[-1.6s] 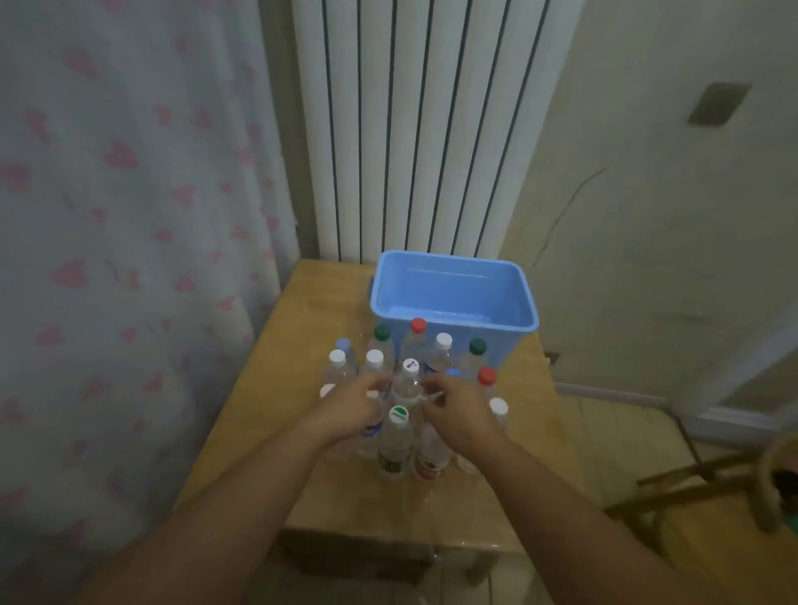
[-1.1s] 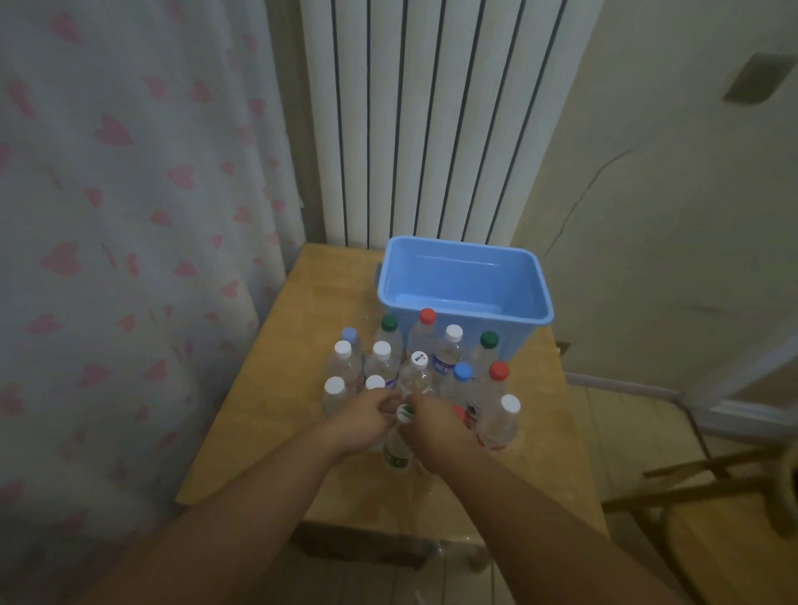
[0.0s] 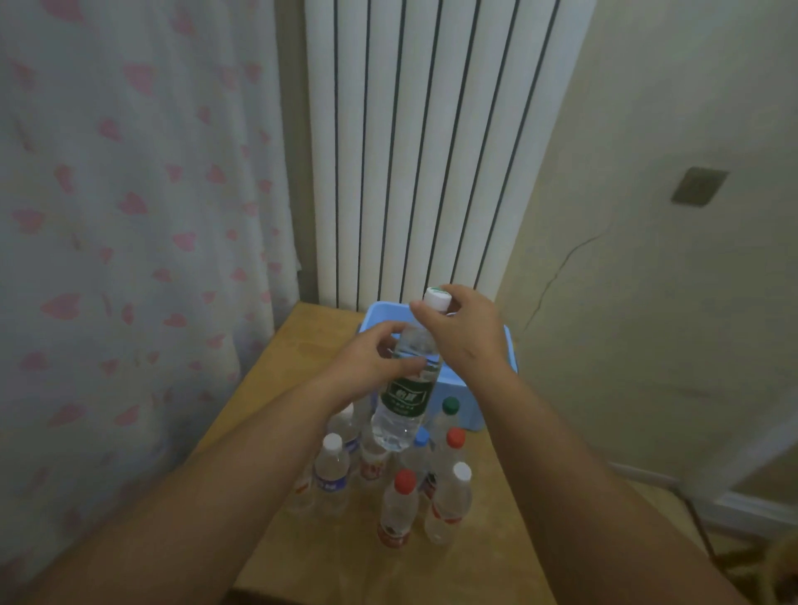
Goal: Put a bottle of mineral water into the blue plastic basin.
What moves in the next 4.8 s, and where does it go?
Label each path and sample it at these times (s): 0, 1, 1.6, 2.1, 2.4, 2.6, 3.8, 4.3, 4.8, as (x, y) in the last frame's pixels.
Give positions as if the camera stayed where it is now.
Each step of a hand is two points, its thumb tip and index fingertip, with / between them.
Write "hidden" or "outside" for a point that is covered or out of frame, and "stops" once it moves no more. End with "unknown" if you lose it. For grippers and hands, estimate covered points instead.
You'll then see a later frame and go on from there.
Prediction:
green-label bottle with white-green cap: (409, 375) (377, 298) (371, 328) (372, 345) (373, 349) (371, 353) stops
left hand: (423, 361)/(416, 327) (386, 311)/(387, 291) (379, 342)/(376, 329) (374, 361)/(377, 343) (372, 356)/(373, 347) (364, 354)/(371, 346) (372, 340)/(379, 326) (387, 387)/(390, 366) (378, 422)/(393, 403)
right hand: (414, 298)/(429, 299) (375, 279)/(388, 273) (366, 316)/(374, 310) (368, 348)/(371, 344) (370, 351)/(374, 348) (382, 354)/(378, 339) (409, 343)/(412, 325) (422, 394)/(421, 372) (422, 428)/(420, 409)

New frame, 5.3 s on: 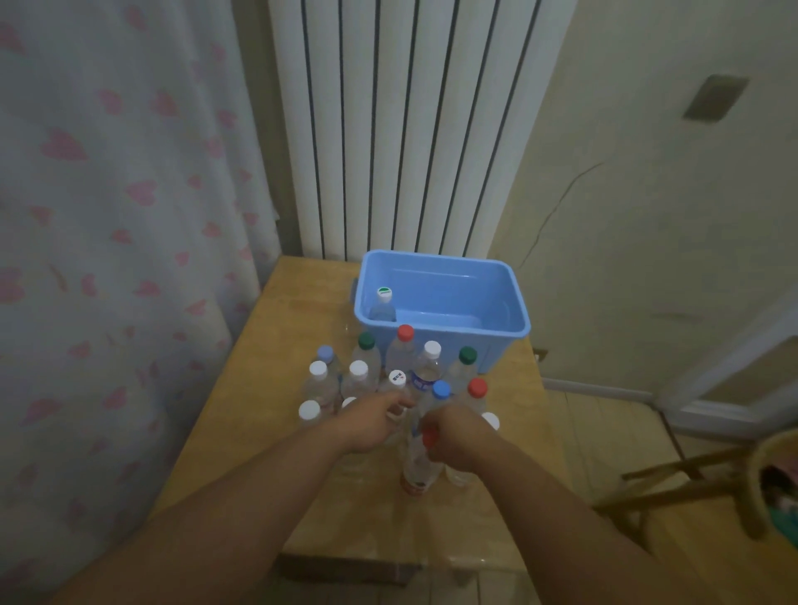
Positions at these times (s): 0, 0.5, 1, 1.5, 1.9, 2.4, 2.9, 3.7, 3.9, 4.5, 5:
red-label bottle with red cap: (420, 465) (415, 386) (421, 335) (424, 254) (422, 259) (414, 290) (409, 304) (408, 312) stops
left hand: (394, 419)/(412, 400) (440, 381)/(435, 347) (445, 330)/(435, 302) (445, 264)/(436, 219) (439, 262)/(435, 232) (425, 293)/(418, 275) (416, 310)/(411, 287) (399, 307)/(408, 295) (396, 301)/(407, 287) (399, 295)/(403, 276) (382, 309)/(384, 285)
right hand: (436, 446)/(420, 435) (430, 312)/(439, 294) (430, 269)/(441, 245) (429, 220)/(440, 195) (429, 226)/(434, 208) (415, 269)/(418, 255) (410, 291)/(414, 284) (411, 306)/(411, 291) (420, 304)/(418, 287) (426, 293)/(422, 276) (415, 313)/(409, 292)

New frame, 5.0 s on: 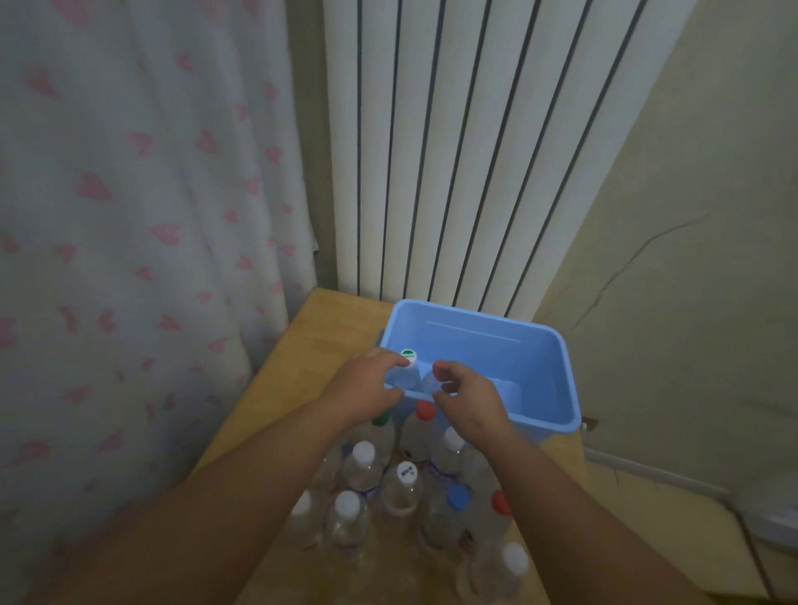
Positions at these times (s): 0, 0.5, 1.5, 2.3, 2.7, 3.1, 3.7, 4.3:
purple-label bottle with white cap: (348, 525) (348, 525) (348, 525) (363, 455) (377, 420) (384, 397) (477, 332) (482, 361)
left hand: (399, 387)/(406, 357) (337, 421)/(354, 394) (326, 492)/(341, 478) (345, 506)/(368, 443) (379, 447)/(390, 398) (385, 406)/(394, 354) (490, 336)/(489, 290) (495, 377)/(489, 343)
right hand: (437, 397)/(434, 369) (380, 437)/(377, 410) (367, 504)/(363, 472) (346, 431)/(351, 410) (370, 375)/(373, 343) (379, 352)/(390, 319) (489, 294)/(488, 269) (488, 348)/(483, 335)

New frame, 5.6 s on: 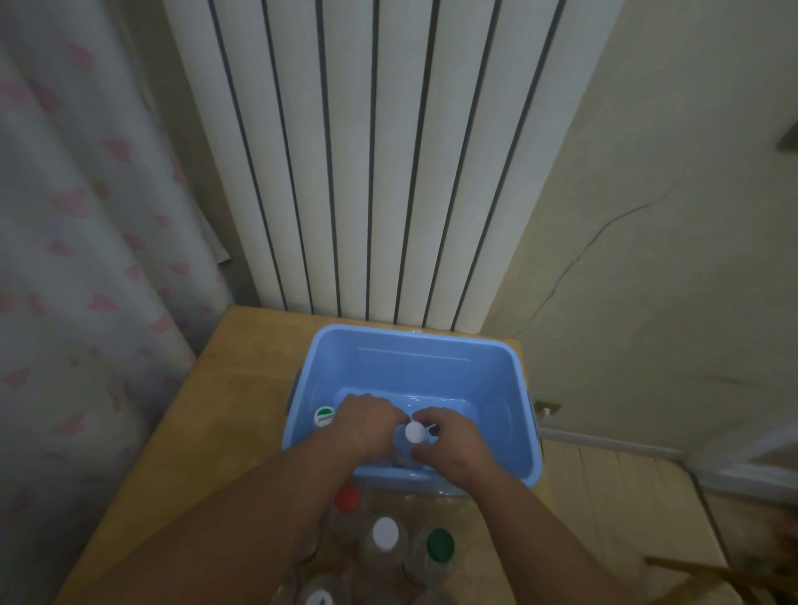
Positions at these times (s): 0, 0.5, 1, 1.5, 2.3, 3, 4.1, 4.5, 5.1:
red-and-white-label bottle with white cap: outside outside outside outside outside outside (216, 576) (365, 470) (478, 404)
left hand: (411, 462)/(409, 424) (400, 439)/(398, 403) (349, 474)/(345, 433) (214, 580)/(229, 525) outside outside (197, 588)/(208, 525) (385, 476)/(382, 415) (495, 414)/(480, 368)
right hand: (412, 451)/(409, 421) (416, 419)/(419, 415) (375, 463)/(376, 457) (241, 599)/(252, 576) outside outside (138, 525)/(194, 454) (367, 415)/(390, 367) (484, 368)/(492, 342)

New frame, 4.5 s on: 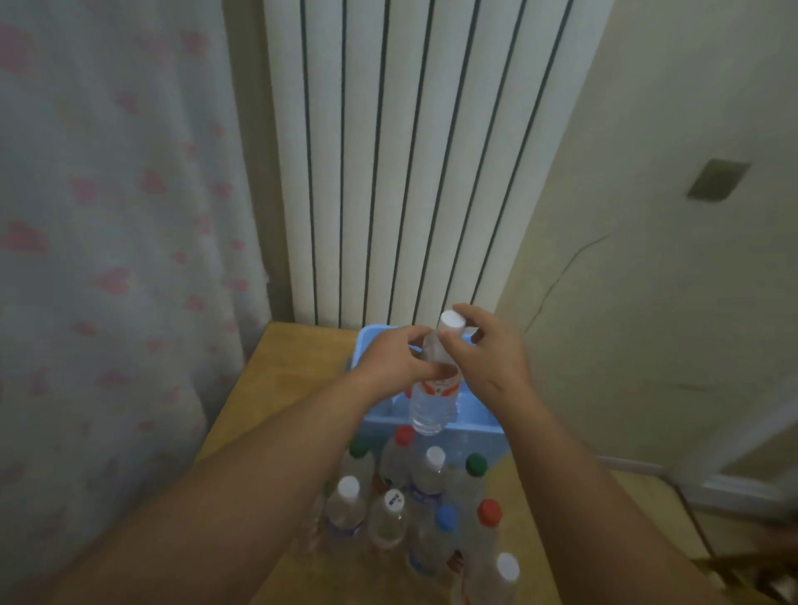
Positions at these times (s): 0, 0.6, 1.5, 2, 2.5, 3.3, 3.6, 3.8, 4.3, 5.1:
red-and-white-label bottle with white cap: (436, 377) (499, 358) (480, 402) (481, 404) (463, 408) stops
left hand: (454, 370)/(446, 341) (510, 364)/(497, 338) (477, 419)/(472, 398) (467, 418)/(470, 394) (454, 400)/(454, 374) (345, 421)/(342, 390) (310, 449)/(313, 419) (296, 460)/(298, 433) (284, 488)/(288, 451) (294, 513)/(305, 467)
right hand: (446, 327)/(455, 305) (502, 329)/(505, 315) (474, 397)/(476, 389) (482, 407)/(475, 392) (480, 387)/(474, 370) (365, 415)/(365, 401) (326, 447)/(329, 429) (316, 460)/(313, 444) (320, 470)/(314, 451) (292, 499)/(280, 479)

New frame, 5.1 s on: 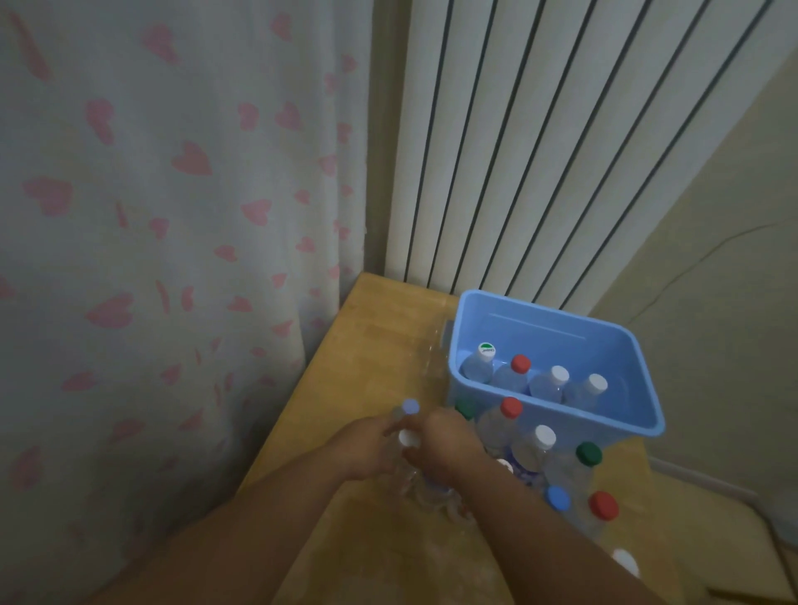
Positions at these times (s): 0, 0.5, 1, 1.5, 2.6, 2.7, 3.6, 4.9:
pink-label bottle with white cap: (401, 462) (407, 410) (456, 359) (568, 347) (655, 381) (650, 388) (634, 406) (643, 402)
left hand: (399, 460)/(409, 419) (429, 415)/(424, 357) (483, 333)/(478, 308) (586, 349)/(590, 296) (657, 397)/(656, 369) (656, 405)/(646, 378) (610, 409)/(601, 391) (518, 363)/(513, 346)
right hand: (404, 448)/(390, 425) (425, 350)/(428, 343) (486, 278)/(492, 269) (585, 280)/(592, 280) (646, 354)/(654, 358) (642, 362)/(651, 370) (627, 398)/(633, 405) (546, 382)/(539, 374)

